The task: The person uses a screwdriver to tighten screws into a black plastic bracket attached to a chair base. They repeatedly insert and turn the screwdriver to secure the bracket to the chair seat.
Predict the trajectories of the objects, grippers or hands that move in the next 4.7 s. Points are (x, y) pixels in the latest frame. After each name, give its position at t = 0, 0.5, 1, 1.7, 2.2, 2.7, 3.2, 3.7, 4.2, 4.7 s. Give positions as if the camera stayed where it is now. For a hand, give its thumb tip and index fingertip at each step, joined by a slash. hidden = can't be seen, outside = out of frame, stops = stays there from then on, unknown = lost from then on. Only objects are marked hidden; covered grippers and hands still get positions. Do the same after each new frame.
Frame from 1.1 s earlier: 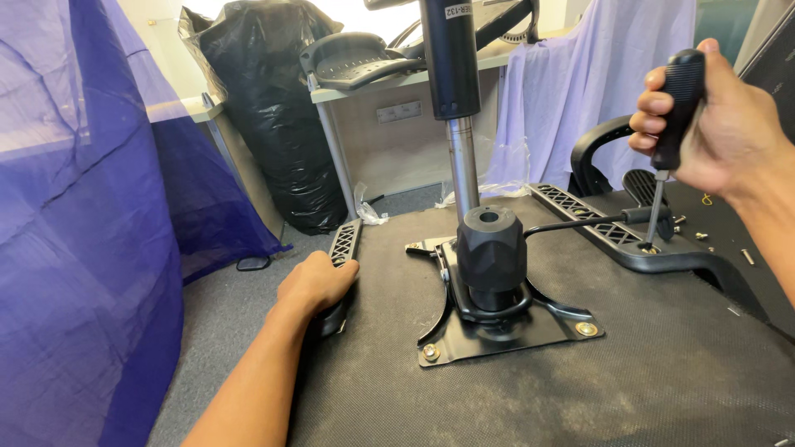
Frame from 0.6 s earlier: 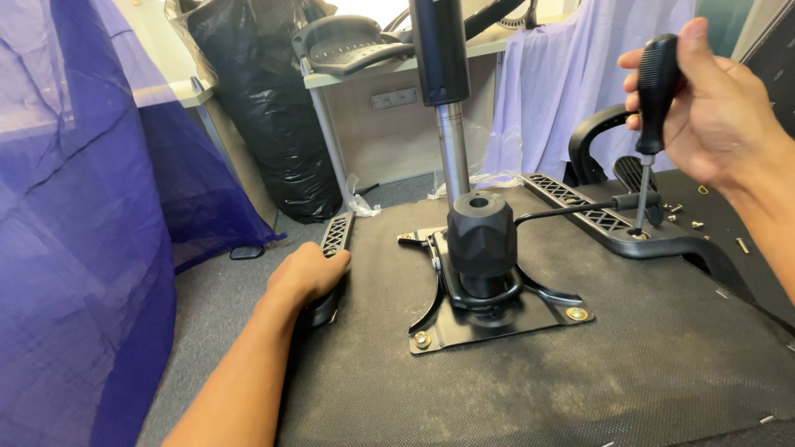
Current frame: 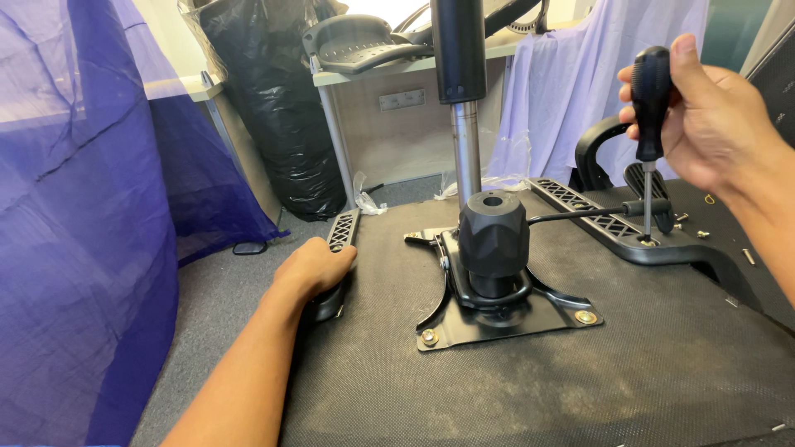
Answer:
black-handled screwdriver: (650, 134) (666, 122) (677, 138) (690, 137) (670, 139) (668, 137) (663, 137) (671, 136) (676, 134) (698, 139)
left hand: (348, 253)/(324, 259) (348, 253)/(325, 261) (346, 256)/(325, 257) (443, 236)/(420, 254) (431, 220)/(447, 235) (464, 177)/(493, 216) (465, 173)/(497, 210) (461, 176)/(498, 213) (465, 177)/(498, 216) (466, 178)/(497, 221)
right hand: (691, 47)/(638, 82) (718, 19)/(656, 63) (700, 28)/(691, 73) (711, 27)/(699, 74) (722, 37)/(652, 88) (680, 47)/(678, 84) (716, 48)/(636, 88) (732, 48)/(641, 88) (731, 46)/(657, 91) (755, 39)/(706, 94)

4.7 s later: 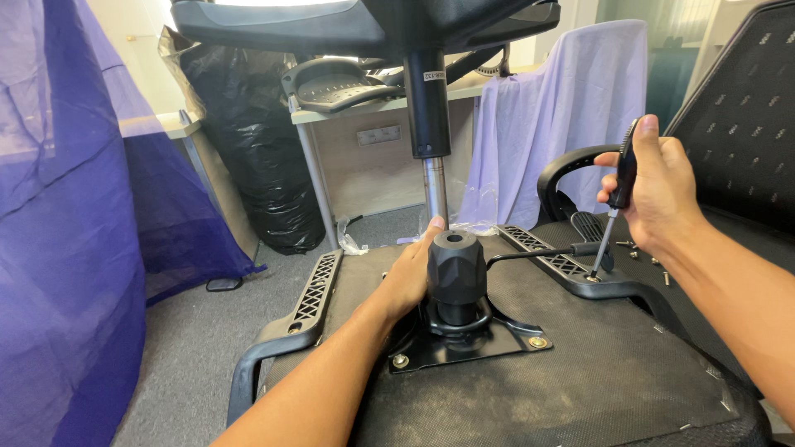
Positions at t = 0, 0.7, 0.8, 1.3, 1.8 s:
black-handled screwdriver: (621, 190) (599, 189) (605, 189) stops
right hand: (655, 116)/(625, 154) (622, 117)/(587, 148) (644, 117)/(586, 148) (655, 122)/(605, 151) (639, 109)/(607, 141)

